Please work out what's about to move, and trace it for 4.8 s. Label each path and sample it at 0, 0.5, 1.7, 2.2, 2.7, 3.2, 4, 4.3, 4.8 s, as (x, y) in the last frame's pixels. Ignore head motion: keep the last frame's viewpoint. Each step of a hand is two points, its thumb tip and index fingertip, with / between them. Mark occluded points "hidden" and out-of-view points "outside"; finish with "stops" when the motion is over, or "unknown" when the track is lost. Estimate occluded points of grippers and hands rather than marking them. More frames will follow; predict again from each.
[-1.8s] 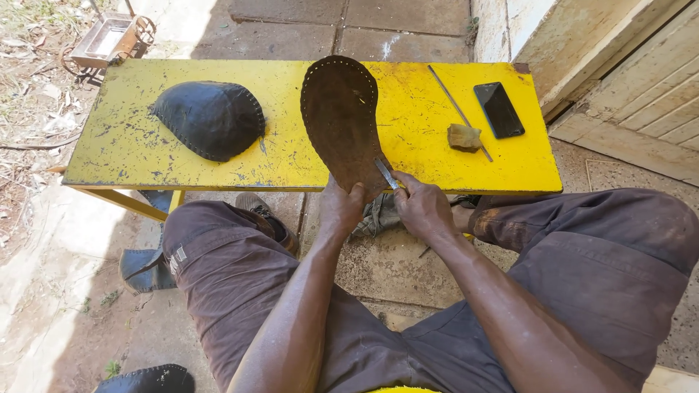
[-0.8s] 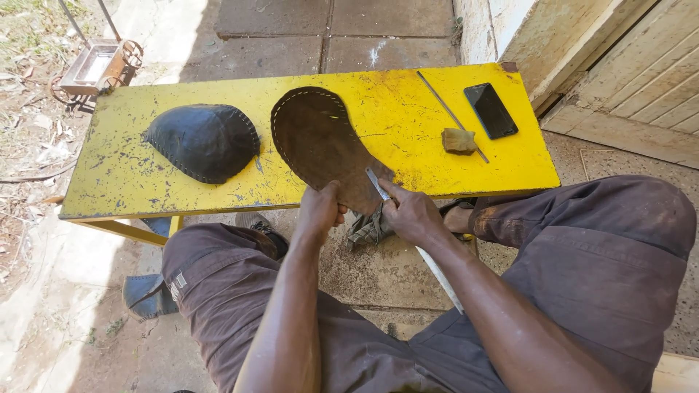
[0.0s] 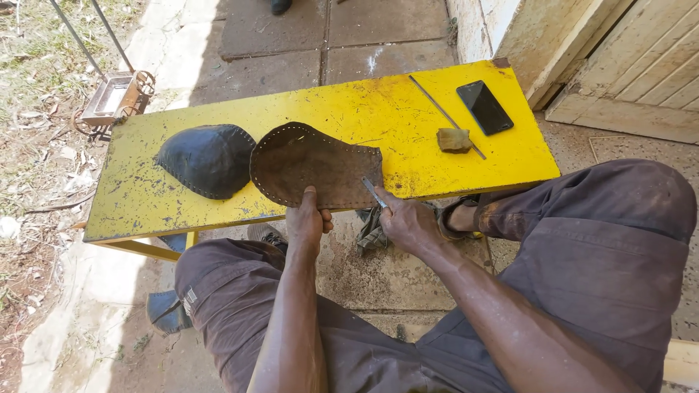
brown leather piece with punched edge holes: (315, 168) (335, 168) (339, 176) (351, 171) (355, 170) (353, 171) (350, 172) stops
long thin metal blade: (377, 195) (389, 187) (380, 184) (374, 188) (369, 191) (364, 183) stops
left hand: (312, 190)/(321, 198) (341, 193)/(346, 196) (347, 199)/(369, 224) (350, 201)/(368, 216) (352, 198)/(370, 220) (349, 198)/(365, 218) (354, 198)/(370, 218) stops
right hand: (389, 213)/(378, 191) (403, 218)/(384, 191) (395, 210)/(387, 183) (390, 216)/(382, 191) (389, 215)/(380, 189) (384, 210)/(375, 184) (373, 216)/(372, 186) (381, 213)/(371, 187) (383, 214)/(373, 187)

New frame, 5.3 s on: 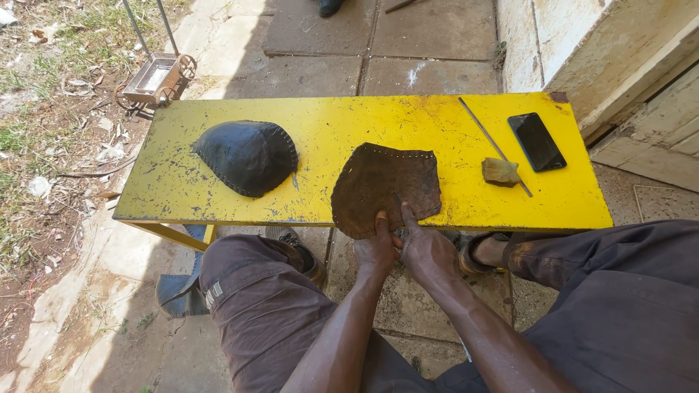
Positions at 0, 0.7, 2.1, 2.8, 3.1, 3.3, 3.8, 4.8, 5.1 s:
long thin metal blade: (400, 202) (399, 202) (415, 198) (404, 203) (399, 209) (401, 205) (422, 244) (470, 331) (470, 330)
left hand: (382, 213)/(401, 242) (380, 215)/(385, 215) (386, 218)/(401, 238) (390, 211)/(388, 224) (393, 210)/(388, 216) (391, 218)/(385, 221) (396, 219)/(393, 230) (394, 218)/(407, 240) (392, 219)/(409, 242)
right hand: (413, 236)/(407, 205) (412, 237)/(406, 203) (426, 230)/(425, 203) (423, 229)/(415, 204) (415, 233)/(410, 211) (408, 235)/(404, 206) (418, 229)/(412, 198) (440, 226)/(438, 197) (435, 225)/(432, 194)

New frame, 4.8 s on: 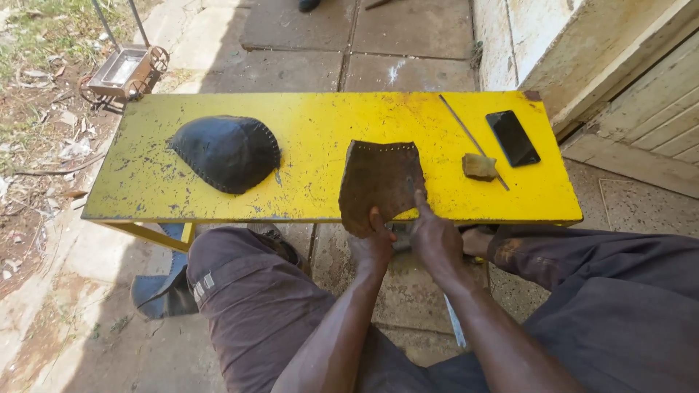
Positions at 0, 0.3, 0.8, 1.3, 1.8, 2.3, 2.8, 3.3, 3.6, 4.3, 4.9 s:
brown leather piece with punched edge holes: (381, 182) (384, 180) (386, 178) (385, 181) (382, 181) (383, 180) (366, 174) (384, 179) (388, 179) (389, 177) (387, 173)
long thin metal blade: (454, 321) (455, 320) (456, 353) (455, 342) (460, 335) (458, 353) (415, 203) (442, 284) (462, 344) hidden hidden
left hand: (380, 212)/(393, 234) (378, 213)/(394, 236) (381, 208)/(389, 226) (378, 205)/(393, 228) (379, 210)/(380, 222) (375, 202)/(377, 221) (377, 199)/(382, 208) (380, 203)/(385, 222) (379, 201)/(377, 207) (377, 201)/(369, 195) (378, 199)/(374, 197)
right hand: (425, 219)/(423, 191) (420, 218)/(417, 188) (408, 239)/(400, 215) (417, 225)/(416, 206) (415, 223)/(407, 202) (406, 252)/(395, 222) (432, 229)/(421, 200) (423, 237)/(412, 214) (417, 237)/(413, 206) (411, 247)/(406, 219) (410, 241)/(407, 212)

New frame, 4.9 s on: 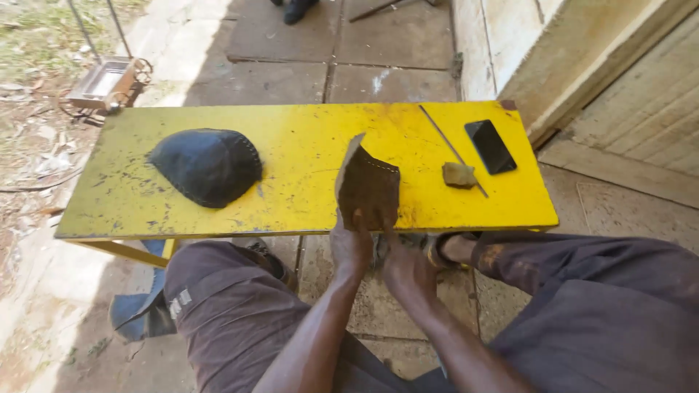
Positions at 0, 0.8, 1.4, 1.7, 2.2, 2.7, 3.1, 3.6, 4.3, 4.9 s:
brown leather piece with punched edge holes: (368, 187) (366, 188) (368, 188) (368, 189) (354, 185) (364, 198) (369, 188) (367, 171) (356, 168) (355, 171)
long thin metal blade: hidden hidden hidden hidden (393, 232) (402, 228) (403, 222) (401, 225) (380, 219) (377, 220)
left hand: (359, 213)/(356, 211) (360, 215)/(351, 207) (356, 214)/(350, 208) (356, 212)/(353, 206) (361, 209)/(365, 229) (358, 219)/(357, 230) (363, 229)/(360, 225) (356, 210)/(357, 200) (358, 212)/(355, 204) (356, 214)/(355, 208)
right hand: (392, 254)/(388, 225) (392, 252)/(385, 222) (397, 247)/(393, 211) (395, 251)/(391, 218) (406, 253)/(396, 224) (414, 251)/(406, 224) (416, 240)/(410, 214) (418, 245)/(408, 217) (399, 248)/(388, 223) (391, 258)/(388, 224)

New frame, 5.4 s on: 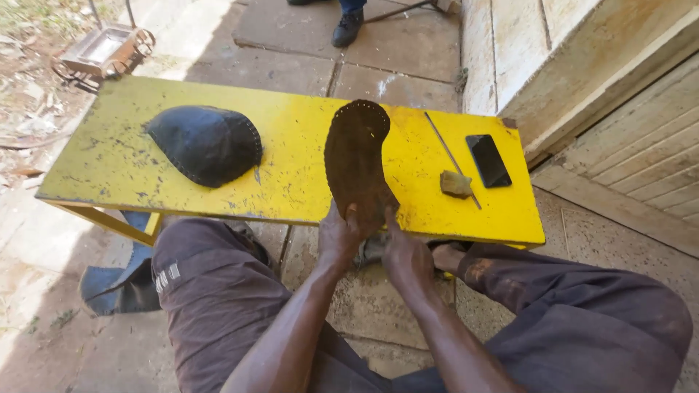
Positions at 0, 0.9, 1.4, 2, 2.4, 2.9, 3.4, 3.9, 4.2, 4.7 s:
brown leather piece with punched edge holes: (357, 162) (387, 172) (400, 168) (404, 170) (400, 165) (405, 164) (405, 163) (405, 164) (398, 171) (390, 182)
long thin metal blade: (383, 205) (392, 224) (388, 224) (402, 204) (392, 210) (389, 215) (387, 220) (406, 225) (418, 223) (405, 220)
left hand: (355, 208)/(351, 198) (361, 212)/(360, 207) (384, 211)/(371, 204) (375, 216)/(373, 193) (368, 206)/(364, 188) (379, 211)/(375, 187) (379, 212)/(374, 187) (374, 208)/(373, 191) (365, 209)/(364, 198) (377, 228)/(373, 240)
right hand: (395, 239)/(392, 209) (407, 248)/(397, 218) (394, 251)/(388, 221) (411, 232)/(408, 210) (398, 241)/(394, 210) (410, 243)/(406, 215) (395, 259)/(392, 226) (421, 250)/(413, 226) (426, 245)/(422, 225) (412, 241)/(408, 216)

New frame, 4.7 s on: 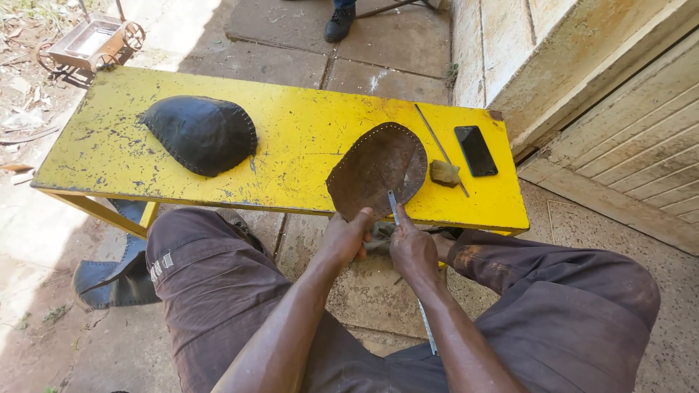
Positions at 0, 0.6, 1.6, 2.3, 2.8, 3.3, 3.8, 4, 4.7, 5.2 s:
brown leather piece with punched edge holes: (379, 171) (388, 162) (390, 159) (389, 161) (390, 162) (392, 162) (393, 158) (392, 158) (392, 163) (391, 165)
long thin metal blade: (394, 209) hidden (378, 205) (403, 272) (423, 326) (408, 335) (404, 308) (408, 324) (424, 306) (380, 225)
left hand: (367, 216)/(364, 227) (359, 207)/(360, 205) (367, 210)/(368, 203) (359, 205)/(359, 193) (361, 208)/(358, 195) (363, 213)/(357, 202) (368, 206)/(355, 196) (369, 206)/(356, 195) (365, 210)/(357, 196) (365, 209)/(365, 214)
right hand: (401, 229)/(398, 204) (401, 227)/(397, 207) (395, 230)/(385, 209) (396, 228)/(394, 209) (399, 221)/(395, 199) (389, 238)/(388, 212) (391, 214)/(391, 190) (389, 223)/(388, 203) (402, 208)/(398, 185) (384, 242)/(379, 219)

